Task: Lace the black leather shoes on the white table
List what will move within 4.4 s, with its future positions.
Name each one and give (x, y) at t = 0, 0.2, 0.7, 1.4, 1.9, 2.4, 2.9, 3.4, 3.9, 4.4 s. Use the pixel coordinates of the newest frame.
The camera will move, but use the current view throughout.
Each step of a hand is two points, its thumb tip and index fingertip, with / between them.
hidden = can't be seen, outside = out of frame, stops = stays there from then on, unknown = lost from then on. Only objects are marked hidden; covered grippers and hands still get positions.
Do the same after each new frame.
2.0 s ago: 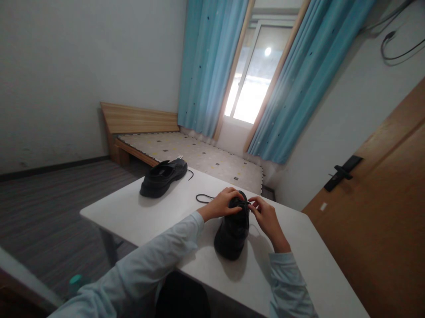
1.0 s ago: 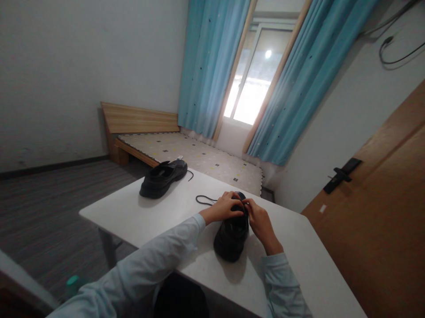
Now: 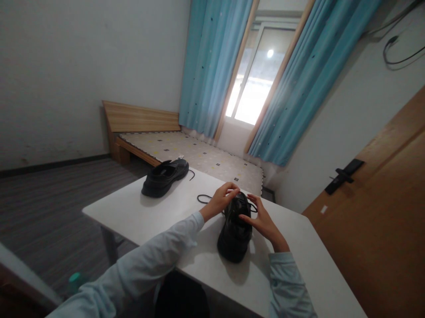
black shoelace: (240, 197) (236, 188) (228, 195) (224, 196) (235, 202) (235, 203) (239, 204) (247, 204) (248, 215) (246, 218)
left hand: (240, 190)/(239, 192) (231, 179)/(231, 183) (225, 173)/(223, 177) (229, 181)/(227, 184) (235, 206)/(234, 203) (235, 207)/(235, 205) (239, 216)/(240, 193) (237, 215)/(239, 194) (236, 215)/(238, 197) (237, 216)/(238, 198)
right hand: (241, 215)/(247, 196) (241, 215)/(247, 195) (243, 213)/(245, 198) (243, 213)/(247, 200) (240, 210)/(240, 209) (239, 210)/(237, 208) (240, 209)/(240, 211) (254, 201)/(252, 207) (265, 200)/(263, 207) (259, 204)/(255, 209)

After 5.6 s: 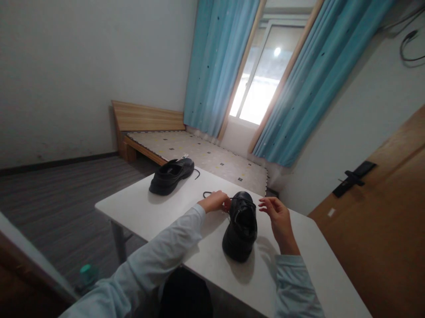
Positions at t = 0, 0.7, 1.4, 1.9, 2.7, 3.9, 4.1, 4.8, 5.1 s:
black shoelace: (232, 202) (237, 195) (248, 202) (256, 198) (251, 192) (255, 201) stops
left hand: (225, 211)/(228, 211) (239, 192)/(239, 192) (249, 204)/(246, 199) (239, 203)/(241, 198) (236, 189)/(236, 188) (250, 203)/(250, 205) stops
right hand: (265, 200)/(262, 202) (264, 199)/(261, 198) (250, 203)/(246, 203) (271, 199)/(271, 198) (261, 205)/(261, 206) (256, 207)/(259, 211) (257, 207)/(258, 211) (256, 206)/(258, 208) (257, 204)/(261, 207)

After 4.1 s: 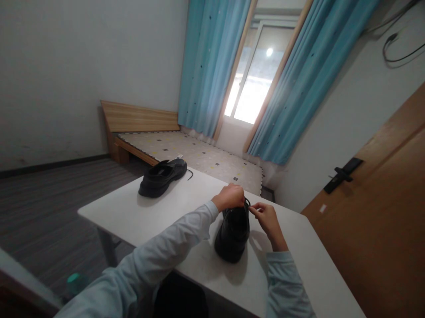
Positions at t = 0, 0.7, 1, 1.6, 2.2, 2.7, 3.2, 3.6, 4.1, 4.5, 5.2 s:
black shoelace: (247, 201) (247, 202) (249, 201) (246, 199) (236, 192) (222, 187) (220, 187) (229, 194) (232, 200) stops
left hand: (241, 204)/(242, 204) (242, 205)/(242, 206) (243, 205)/(243, 205) (234, 184)/(233, 186) (218, 165)/(217, 169) (208, 157)/(206, 162) (211, 161)/(209, 163) (229, 189)/(230, 189) (232, 202)/(233, 201) stops
right hand: (249, 206)/(250, 211) (248, 206)/(249, 208) (249, 204)/(252, 206) (264, 200)/(267, 201) (260, 202)/(258, 204) (254, 204)/(252, 202) (244, 202)/(240, 206) (242, 203)/(237, 207) (241, 203)/(235, 204) stops

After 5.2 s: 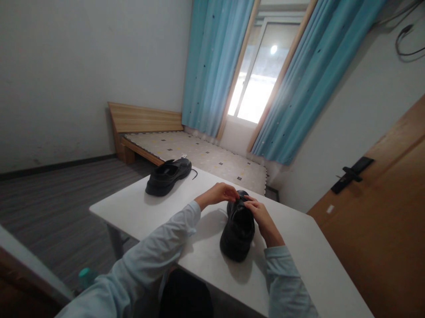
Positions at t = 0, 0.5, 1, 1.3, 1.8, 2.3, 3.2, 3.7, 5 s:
black shoelace: (238, 199) (240, 200) (244, 204) (248, 201) (259, 195) (264, 201) (254, 210) (253, 211) (250, 209)
left hand: (237, 202)/(238, 199) (240, 205)/(239, 199) (243, 208)/(243, 203) (242, 216)/(245, 203) (239, 212)/(245, 193) (240, 209)/(240, 196) (242, 210)/(242, 196) (243, 212)/(246, 195) (244, 210)/(244, 209)
right hand: (243, 203)/(240, 204) (244, 204)/(241, 206) (243, 206)/(243, 208) (248, 202)/(251, 205) (276, 193)/(278, 197) (299, 194)/(299, 197) (252, 204)/(252, 206) (250, 208)/(250, 203) (244, 213)/(246, 199)

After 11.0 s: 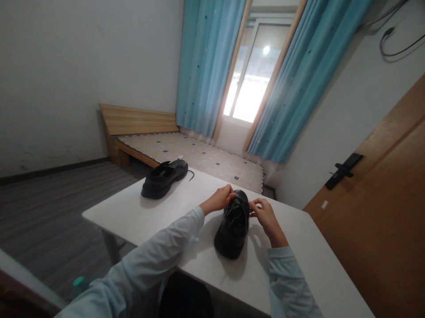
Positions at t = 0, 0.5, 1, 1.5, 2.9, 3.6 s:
left hand: (235, 194)/(233, 197) (230, 196)/(229, 199) (230, 197)/(229, 200) (241, 194)/(238, 193) (237, 199)/(237, 198) (244, 196)/(237, 197)

